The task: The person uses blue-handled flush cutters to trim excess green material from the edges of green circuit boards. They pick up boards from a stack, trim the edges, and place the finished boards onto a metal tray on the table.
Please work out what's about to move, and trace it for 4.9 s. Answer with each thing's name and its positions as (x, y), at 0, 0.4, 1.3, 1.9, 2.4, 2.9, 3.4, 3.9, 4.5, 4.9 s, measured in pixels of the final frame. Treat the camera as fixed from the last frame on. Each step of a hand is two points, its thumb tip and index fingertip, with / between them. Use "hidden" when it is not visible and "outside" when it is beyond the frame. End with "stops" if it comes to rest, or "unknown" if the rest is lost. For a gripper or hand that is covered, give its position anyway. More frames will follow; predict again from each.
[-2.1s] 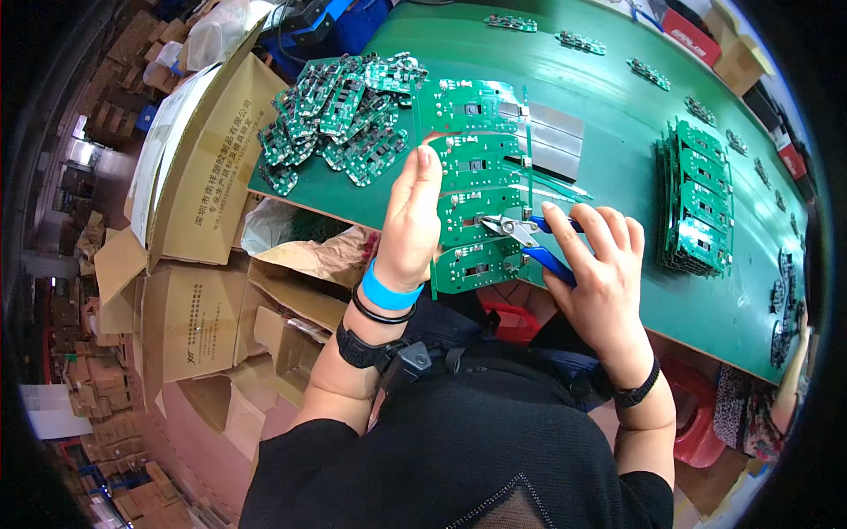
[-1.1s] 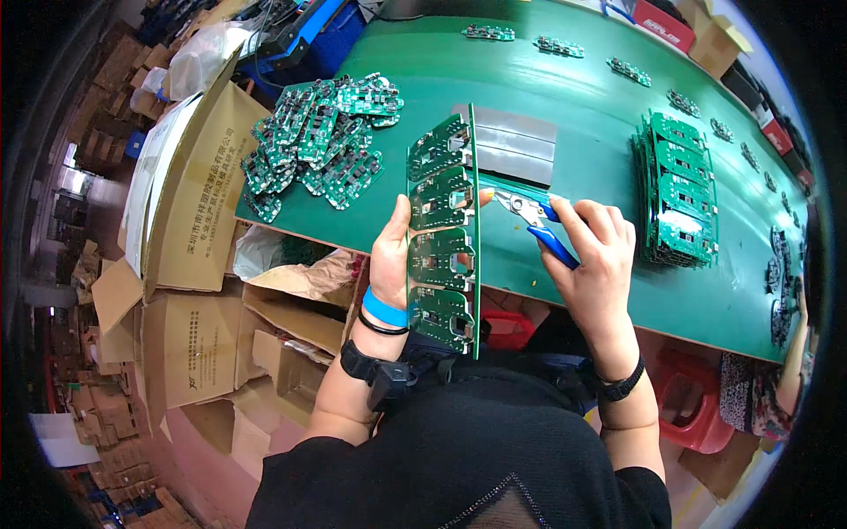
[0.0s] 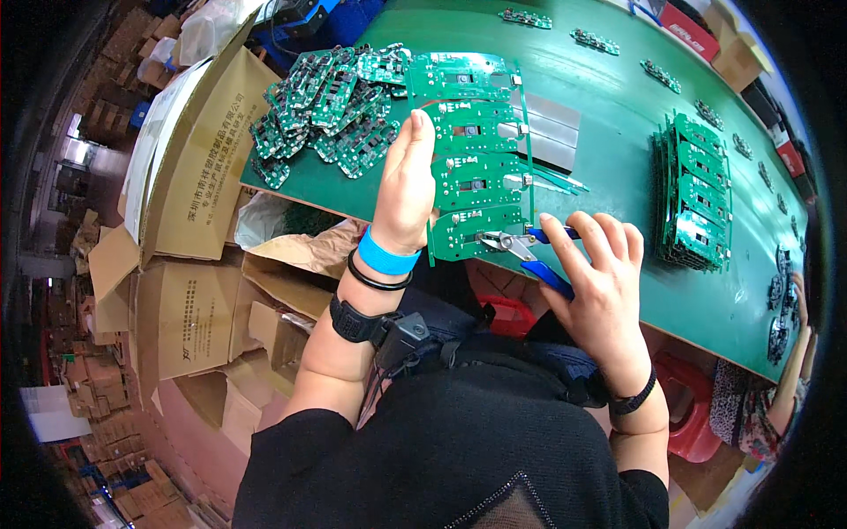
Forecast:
blue-handled flush cutters: (524, 249) (522, 247) (563, 206) (589, 236) stops
green circuit board panel: (471, 156) (468, 156) (472, 207) (492, 231) (479, 108) (551, 92) (549, 97) (549, 99) (527, 68) (493, 59)
left hand: (413, 110)/(458, 100) (409, 110)/(455, 98) (431, 162)/(502, 162) (455, 174)/(528, 182) (451, 77)/(457, 44) (556, 84)/(567, 67) (552, 87)/(565, 74) (558, 87)/(567, 73) (554, 42)/(548, 42) (507, 18)/(505, 27)
right hand: (552, 287)/(549, 220) (552, 285)/(547, 219) (570, 241)/(586, 195) (565, 252)/(584, 208) (552, 216)/(555, 215) (541, 203)/(541, 205) (536, 205)/(538, 206) (573, 207)/(564, 191) (592, 179)/(595, 156) (583, 168)/(577, 161)

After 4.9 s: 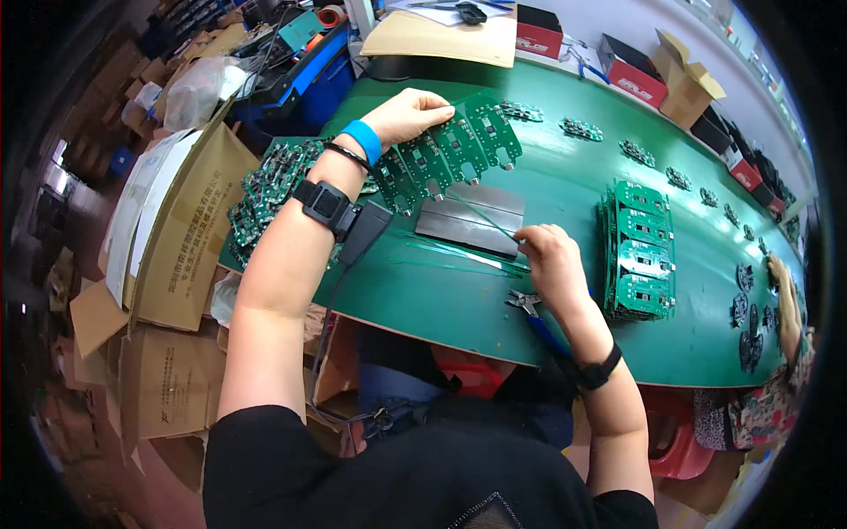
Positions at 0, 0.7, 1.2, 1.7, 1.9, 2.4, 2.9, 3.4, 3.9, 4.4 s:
green circuit board panel: (443, 153) (473, 183) (471, 186) (472, 179) hidden hidden hidden hidden hidden hidden
pair of small green circuit boards: hidden hidden hidden hidden (444, 161) (467, 104) (460, 93) stops
pair of small green circuit boards: hidden hidden hidden hidden (515, 192) (511, 259) (512, 263) (517, 253) (550, 246) (528, 257)
thin green edge strip: (487, 220) (473, 256) (473, 256) hidden hidden hidden hidden hidden hidden hidden
left hand: (455, 114)/(454, 120) (468, 174)/(477, 164) (462, 177)/(466, 170) (475, 154)/(468, 147) (471, 136)/(461, 131) (465, 82)/(452, 84) (423, 69)/(419, 77) (411, 61)/(405, 69) (506, 188)/(537, 166) (357, 94)/(349, 86)
right hand: (525, 248)/(519, 242) (519, 191)/(520, 178) (502, 191)/(507, 179) (504, 158)/(516, 161) (516, 162)/(528, 166) (507, 244)/(516, 237) (506, 255)/(512, 248) (513, 249)/(520, 241) (539, 223)/(545, 213) (526, 243)/(526, 228)

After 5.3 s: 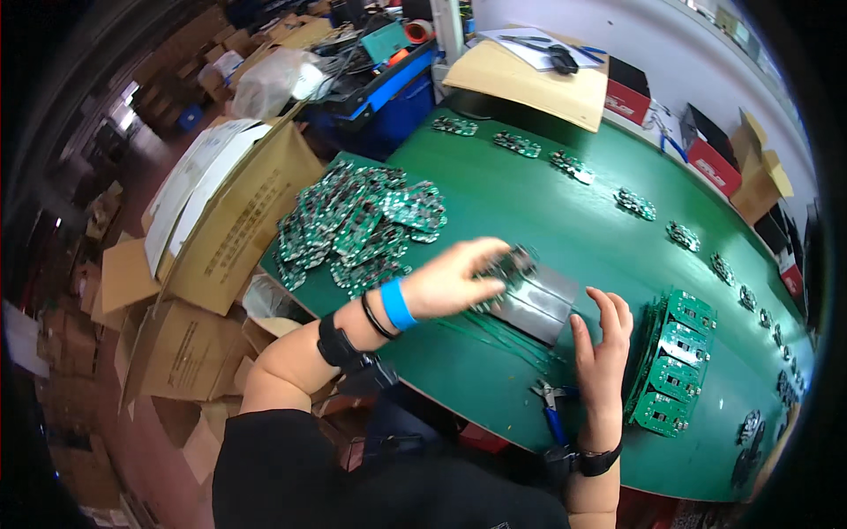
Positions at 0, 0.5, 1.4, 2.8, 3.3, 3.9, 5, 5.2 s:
blue-handled flush cutters: (551, 398) (551, 398) (551, 398) (530, 361) (523, 357) (523, 358) (518, 373) (525, 374)
green circuit board panel: (679, 361) (679, 361) (685, 354) (470, 374) (468, 380) (468, 382) (442, 371) (444, 367)
pair of small green circuit boards: (506, 272) (385, 273) (375, 288) hidden hidden hidden hidden hidden
thin green edge strip: (545, 290) (530, 280) (502, 335) hidden hidden hidden hidden hidden
left hand: (503, 288)/(521, 256) (381, 279)/(390, 245) (437, 307)/(442, 288) (437, 342)/(476, 329) (442, 355)/(473, 330) (444, 355)/(474, 333) (404, 327)/(468, 328) (403, 322)/(469, 325)
right hand: (579, 321)/(597, 290) (582, 310)/(581, 299) (655, 372)/(717, 330) (537, 401)/(561, 355) (541, 398)/(554, 347) (544, 396)/(553, 349) (530, 408)/(544, 369) (532, 408)/(554, 370)

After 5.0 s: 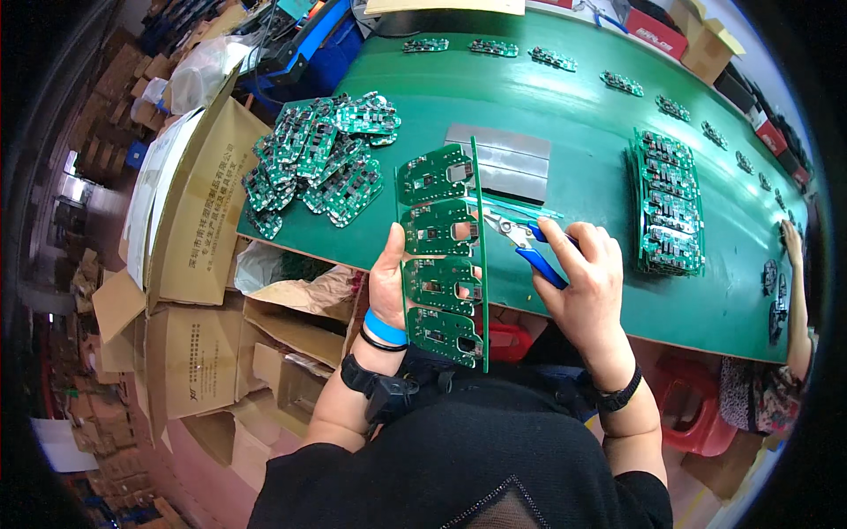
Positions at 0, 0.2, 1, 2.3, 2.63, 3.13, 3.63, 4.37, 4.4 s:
blue-handled flush cutters: (521, 237) (528, 234) (507, 237) (527, 229) (506, 261) (498, 261) (517, 250) (548, 224) (553, 225)
green circuit board panel: (442, 255) (443, 250) (466, 240) (441, 242) (455, 227) (452, 225) (445, 223) stops
left hand: (389, 221)/(455, 205) (387, 216)/(454, 200) (421, 214)/(453, 191) (385, 210)/(455, 196) (400, 193)/(453, 183) (400, 191)/(441, 171) (386, 191)/(444, 183) (385, 194)/(452, 177) (381, 189)/(451, 172)
right hand: (547, 273)/(546, 222) (548, 271)/(556, 219) (540, 278)/(534, 217) (543, 266)/(553, 216) (536, 297)/(532, 234) (531, 297)/(520, 238) (543, 284)/(539, 232) (554, 263)/(568, 213) (560, 262)/(575, 212)

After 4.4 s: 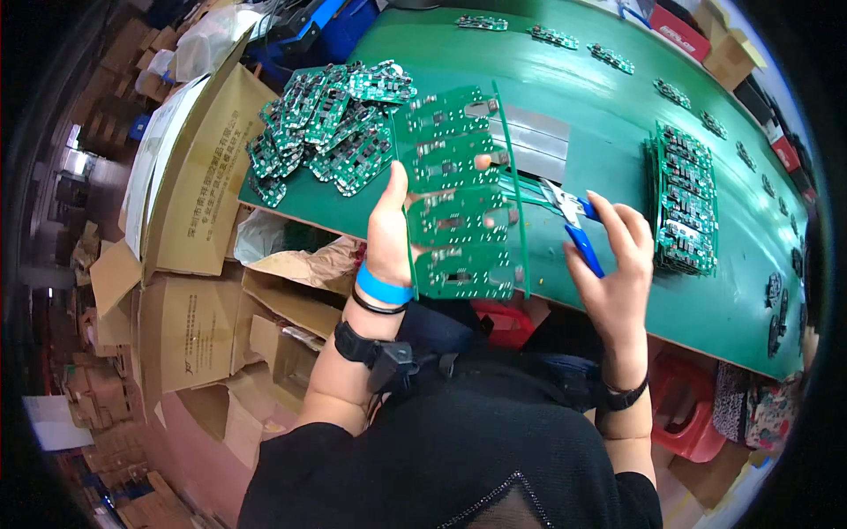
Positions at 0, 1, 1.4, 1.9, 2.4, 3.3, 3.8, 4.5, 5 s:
blue-handled flush cutters: (570, 209) (497, 266) (526, 253) (543, 216) (582, 247) (590, 246) stops
green circuit board panel: (458, 193) (449, 175) (440, 180) (456, 223) (487, 250) (523, 90) (523, 111) (516, 93) (516, 111)
left hand: (395, 158)/(469, 145) (400, 139)/(445, 128) (385, 148)/(448, 142) (406, 184)/(475, 178) (439, 194)/(509, 194) (524, 83)/(528, 63) (526, 103)/(533, 84) (539, 68)/(538, 61) (545, 75)/(551, 72)
right hand: (576, 249)/(596, 199) (537, 299)/(529, 238) (554, 289)/(560, 233) (556, 253)/(566, 202) (582, 269)/(596, 228) (518, 209)/(537, 216) (519, 227)/(532, 223) (550, 197)/(545, 177) (588, 166)/(585, 169)

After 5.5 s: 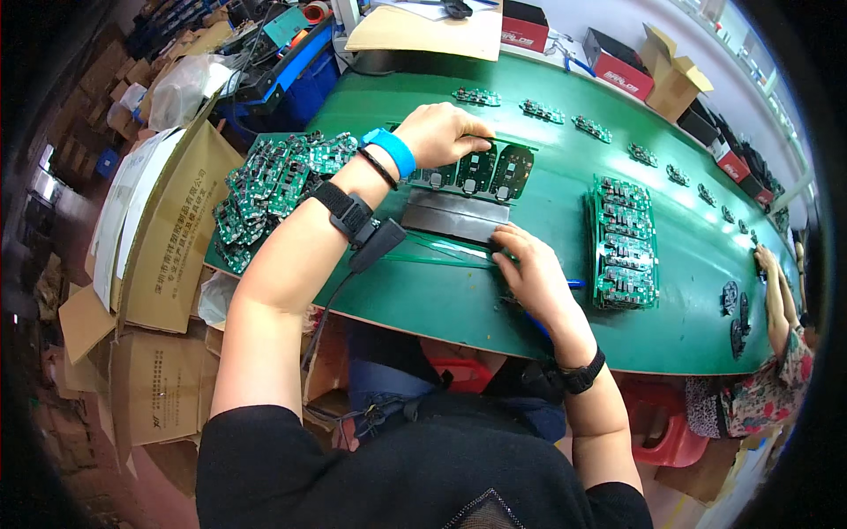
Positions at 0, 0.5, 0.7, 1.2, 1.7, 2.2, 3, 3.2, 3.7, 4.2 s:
green circuit board panel: (466, 169) (470, 175) (464, 165) (462, 182) (461, 203) (462, 173) (459, 168) hidden hidden hidden
pair of small green circuit boards: hidden hidden hidden hidden hidden hidden hidden (422, 120) (436, 103) (372, 95)
pair of small green circuit boards: hidden hidden hidden hidden hidden hidden (497, 186) (497, 170) (492, 273) (493, 270)
thin green edge strip: hidden hidden (460, 214) (463, 243) (450, 250) (450, 250) hidden hidden hidden hidden
left hand: (486, 148)/(488, 137) (493, 147)/(491, 135) (487, 137)/(488, 131) (482, 144)/(485, 143) (484, 166)/(488, 166) (450, 159)/(453, 150) (455, 134)/(450, 135) (425, 88)/(422, 90) (427, 78)/(421, 83) (345, 65)/(354, 83)
right hand: (499, 256)/(498, 238) (496, 270)/(494, 240) (519, 238)/(529, 224) (520, 248)/(520, 243) (500, 232)/(489, 212) (496, 165)/(499, 156) (491, 158)/(505, 160) (498, 142)/(503, 139) (490, 254)/(485, 238) (495, 253)/(489, 239)

